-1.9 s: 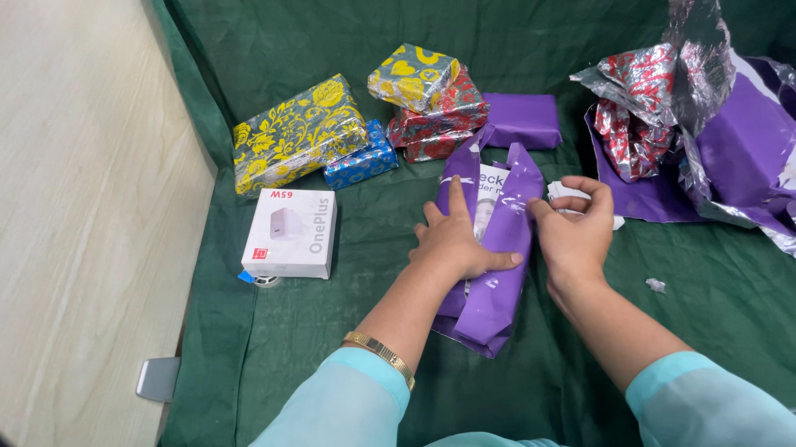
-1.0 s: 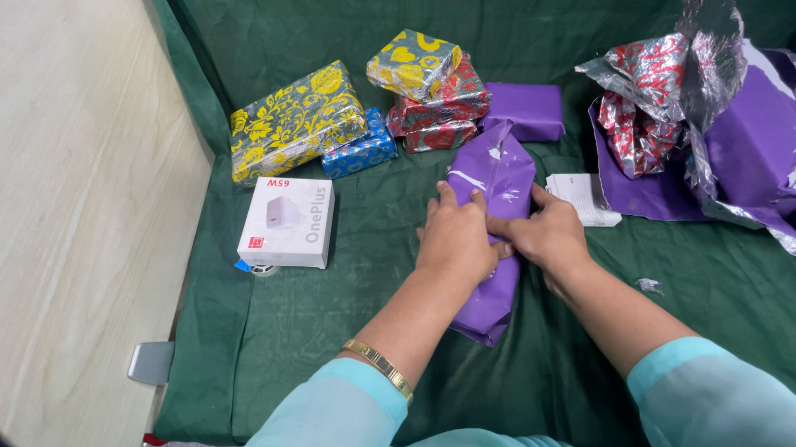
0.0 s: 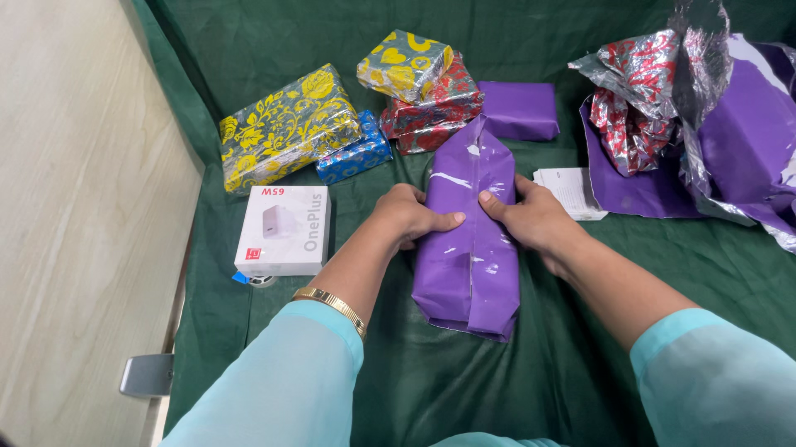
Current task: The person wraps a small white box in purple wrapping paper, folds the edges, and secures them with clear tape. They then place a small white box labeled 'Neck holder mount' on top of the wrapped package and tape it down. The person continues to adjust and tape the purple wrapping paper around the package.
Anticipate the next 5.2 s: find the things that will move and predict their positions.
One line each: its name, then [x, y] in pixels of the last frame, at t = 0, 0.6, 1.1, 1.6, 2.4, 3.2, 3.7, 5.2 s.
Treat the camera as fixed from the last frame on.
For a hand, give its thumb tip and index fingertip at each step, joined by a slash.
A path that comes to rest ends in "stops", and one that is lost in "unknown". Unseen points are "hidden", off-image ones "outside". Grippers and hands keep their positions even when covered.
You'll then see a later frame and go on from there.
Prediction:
long box wrapped in torn purple paper: [469, 233] [468, 230] [468, 229] [494, 225] [491, 224] [497, 256] [495, 250] [491, 240]
white OnePlus charger box: [284, 230] [284, 230] [284, 230] [284, 230] [284, 230] [284, 230] [284, 230] [287, 196]
left hand: [462, 221]/[425, 209] [470, 221]/[437, 208] [473, 217]/[436, 219] [511, 217]/[480, 197] [507, 228]/[433, 217] [455, 261]/[459, 201] [454, 244]/[456, 197] [351, 206]/[249, 118]
right hand: [478, 198]/[491, 182] [480, 208]/[512, 193] [486, 207]/[491, 222] [514, 202]/[508, 195] [483, 214]/[487, 183] [483, 252]/[483, 204] [468, 217]/[455, 185] [435, 234]/[465, 216]

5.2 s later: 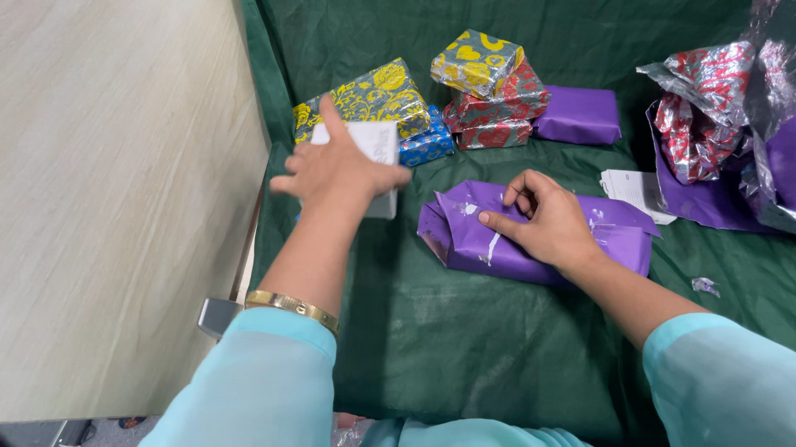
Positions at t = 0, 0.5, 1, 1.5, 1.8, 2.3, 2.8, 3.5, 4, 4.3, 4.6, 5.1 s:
long box wrapped in torn purple paper: [537, 233] [540, 238] [540, 236] [529, 239] [535, 238] stops
white OnePlus charger box: [356, 166] [583, 124] [566, 154] [561, 159] [561, 159] [553, 158] [551, 155] [552, 151] [553, 162] stops
piece of clear tape: hidden hidden hidden hidden hidden hidden hidden hidden [559, 137] [565, 189] [548, 203] [534, 215]
left hand: [407, 186]/[325, 95] [550, 184]/[583, 67] [549, 135]/[563, 113] [523, 243]/[521, 160] [520, 231]/[520, 183] [513, 237]/[526, 174] [515, 243]/[535, 187] [514, 241]/[535, 193] [514, 248]/[544, 178] [515, 239]/[519, 177] [515, 237]/[516, 175] [512, 229]/[509, 178]
right hand: [482, 222]/[514, 208] [488, 226]/[507, 220] [486, 225]/[504, 218] [528, 206]/[549, 190] [583, 176]/[586, 182] [551, 154]/[574, 158] [548, 170]/[554, 174] [537, 124]/[539, 130] [569, 125]/[577, 132] [567, 190]/[577, 180] [552, 223]/[551, 196] [533, 234]/[533, 172]

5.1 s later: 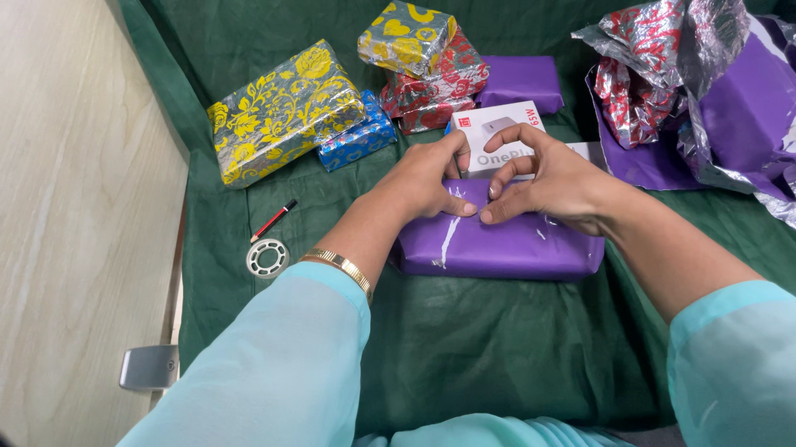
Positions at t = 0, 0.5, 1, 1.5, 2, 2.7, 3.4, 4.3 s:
long box wrapped in torn purple paper: [496, 230] [495, 230] [496, 228] [496, 229] [498, 232] [496, 235] [493, 239] [453, 232]
left hand: [470, 217]/[461, 165] [472, 214]/[450, 174] [472, 216]/[450, 175] [474, 217]/[453, 177] [473, 218]/[454, 182] [472, 219]/[450, 180] [463, 224]/[447, 183] [493, 169]/[488, 146]
right hand: [491, 222]/[484, 157] [487, 222]/[479, 154] [486, 216]/[488, 153] [491, 194]/[505, 171] [507, 179]/[520, 176] [492, 178]/[507, 178] [484, 204]/[500, 141] [543, 150]/[546, 136]

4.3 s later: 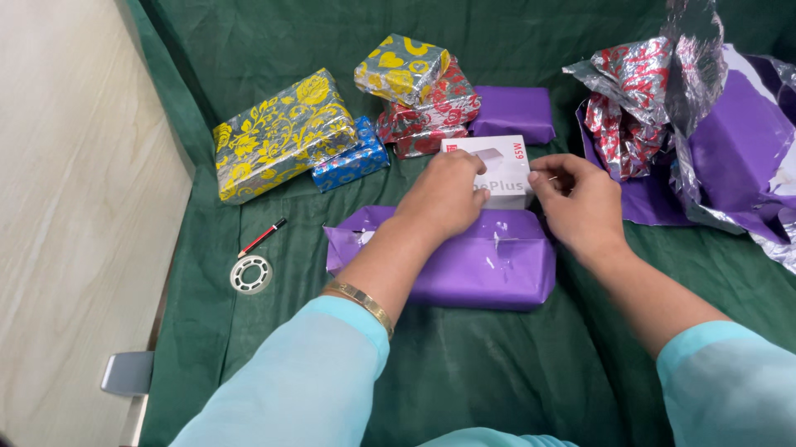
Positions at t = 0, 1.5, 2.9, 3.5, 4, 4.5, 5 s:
piece of clear tape: [547, 180] [541, 124] [506, 241] [503, 237] [497, 238] [501, 239] hidden
left hand: [483, 196]/[480, 174] [478, 181]/[484, 172] [482, 268]/[475, 208] [479, 271]/[474, 215] [477, 270]/[470, 213] [477, 267]/[470, 212] [439, 177]/[429, 181]
right hand: [533, 180]/[537, 166] [567, 109]/[568, 99] [507, 262]/[507, 225] [504, 254]/[521, 208] [493, 228]/[510, 218] [498, 262]/[500, 215] [491, 313]/[489, 196]

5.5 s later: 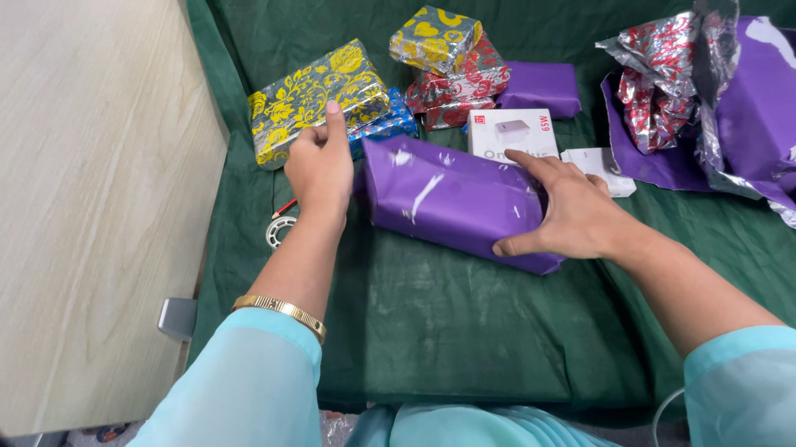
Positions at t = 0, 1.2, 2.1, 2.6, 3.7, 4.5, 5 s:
long box wrapped in torn purple paper: [460, 204] [467, 226] [466, 230] [468, 233] [470, 229] [470, 222] [462, 222]
piece of clear tape: hidden hidden [556, 161] [550, 167] [553, 155] [487, 197] [483, 204]
left hand: [335, 103]/[339, 138] [464, 216]/[452, 201] [472, 212]/[454, 154] [480, 218]/[481, 147] [483, 217]/[482, 147] [484, 208]/[471, 129] [457, 208]/[469, 166]
right hand: [503, 255]/[514, 153] [496, 221]/[503, 191] [557, 152]/[556, 148] [555, 153]/[545, 162] [553, 143]/[563, 139] [493, 208]/[494, 192] [473, 215]/[487, 195]

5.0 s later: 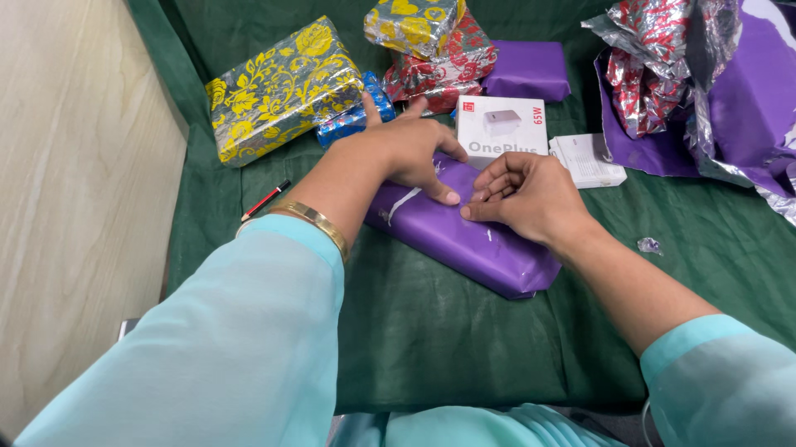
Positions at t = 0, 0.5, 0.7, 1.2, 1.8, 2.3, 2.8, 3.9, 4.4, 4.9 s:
long box wrapped in torn purple paper: [451, 222] [458, 223] [459, 223] [464, 226] [463, 228] [465, 225] [471, 227] [440, 235] [437, 267] [429, 231]
left hand: [446, 208]/[458, 160] [442, 220]/[460, 165] [445, 221]/[462, 165] [444, 222]/[463, 166] [442, 222]/[461, 169] [442, 221]/[461, 168] [450, 159]/[439, 152] [437, 227]/[441, 207] [421, 201]/[415, 206] [415, 163]/[401, 178]
right hand: [464, 215]/[478, 193] [463, 219]/[485, 172] [466, 212]/[487, 174] [470, 183]/[487, 186] [467, 219]/[483, 190] [455, 256]/[477, 169] [470, 271]/[484, 157] [466, 205]/[468, 180] [473, 178]/[457, 191] [483, 168]/[486, 153]

